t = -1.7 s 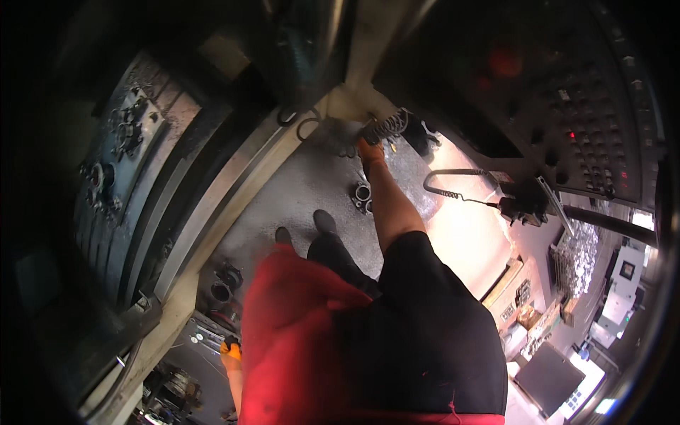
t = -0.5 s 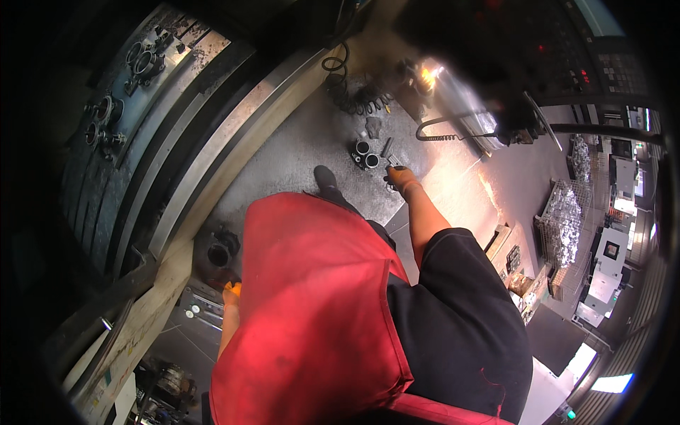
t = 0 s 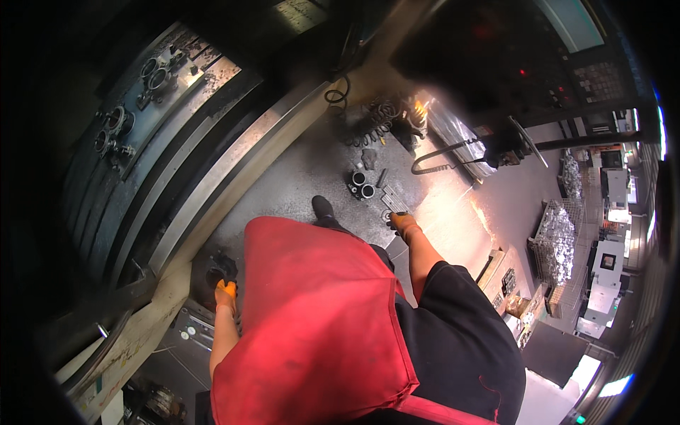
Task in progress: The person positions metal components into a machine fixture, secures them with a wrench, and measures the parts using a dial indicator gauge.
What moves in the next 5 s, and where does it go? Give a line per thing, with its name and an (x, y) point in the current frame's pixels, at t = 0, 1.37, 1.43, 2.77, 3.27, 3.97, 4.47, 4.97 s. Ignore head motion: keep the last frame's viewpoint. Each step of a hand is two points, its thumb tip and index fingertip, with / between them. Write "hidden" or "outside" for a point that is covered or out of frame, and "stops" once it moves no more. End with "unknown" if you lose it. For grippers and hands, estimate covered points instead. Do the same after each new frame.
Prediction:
long steel combination wrench: (202, 323) (202, 323) (202, 323) (202, 323) (212, 321) (209, 281) (203, 118) (232, 59)
left hand: (232, 281)/(227, 276) (217, 267)/(209, 262) (218, 267)/(212, 263) (269, 303)/(270, 307) (239, 324)/(235, 329) (239, 291)/(233, 287) (206, 181)/(196, 170) (118, 143)/(105, 146)
right hand: (391, 213)/(389, 220) (395, 224)/(396, 232) (394, 221)/(393, 229) (379, 126)/(378, 123) (348, 154)/(352, 152) (229, 226)/(233, 220) (197, 108)/(192, 121) (251, 75)/(252, 81)

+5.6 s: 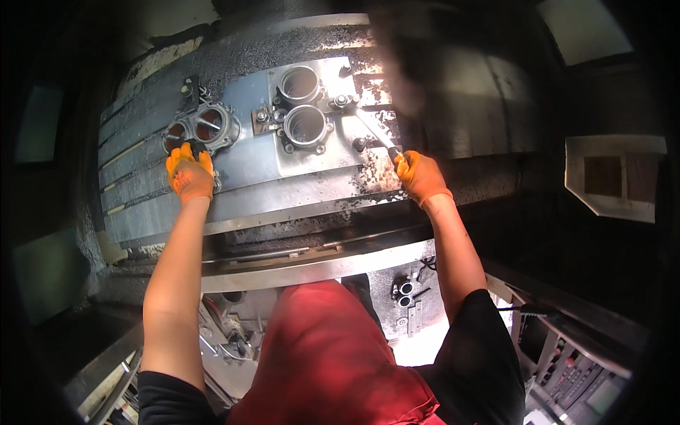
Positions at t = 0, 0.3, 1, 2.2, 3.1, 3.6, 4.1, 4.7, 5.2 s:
long steel combination wrench: (388, 145) (393, 159) (395, 132) (242, 278) (231, 175) (231, 170) (249, 177) (285, 184) (283, 157)
left hand: (203, 151)/(188, 146) (210, 145)/(196, 136) (183, 181)/(166, 169) (219, 200)/(222, 184) (206, 155)/(192, 140) (207, 154)/(193, 137) (200, 159)/(189, 143) (194, 164)/(183, 150) (201, 161)/(192, 148)
right hand: (398, 162)/(404, 165) (430, 189)/(435, 187) (489, 164)/(480, 158) (270, 251)/(263, 213) (235, 171)/(229, 177) (235, 173)/(229, 177) (257, 176)/(250, 183) (287, 220)/(288, 236) (290, 160)/(285, 171)

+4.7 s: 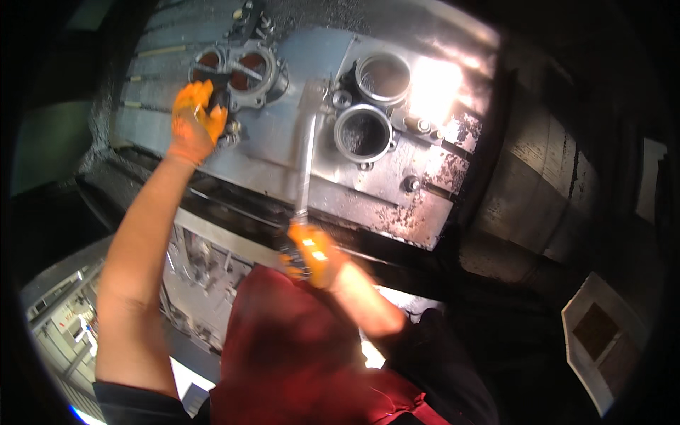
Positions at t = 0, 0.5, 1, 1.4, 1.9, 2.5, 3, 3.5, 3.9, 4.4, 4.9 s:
long steel combination wrench: (304, 191) (318, 178) (249, 136) (277, 171) (254, 160) (371, 224) (336, 175) (480, 205) (446, 161) stops
left hand: (218, 106)/(212, 85) (226, 107)/(223, 88) (233, 103)/(226, 80) (241, 106)/(237, 89) (238, 104)/(235, 86) (237, 103)/(232, 86) (234, 96)/(227, 78) (227, 99)/(221, 81) (220, 105)/(213, 83) (209, 111)/(203, 85) (213, 109)/(205, 86)
right hand: (290, 219)/(282, 235) (326, 160)/(314, 168) (282, 120)/(271, 123) (317, 142)/(307, 154) (299, 139)/(283, 142) (395, 204)/(384, 203) (364, 165)/(355, 161) (473, 186)/(471, 185) (444, 148)/(470, 141) (426, 137)/(434, 111) (446, 130)/(430, 107)

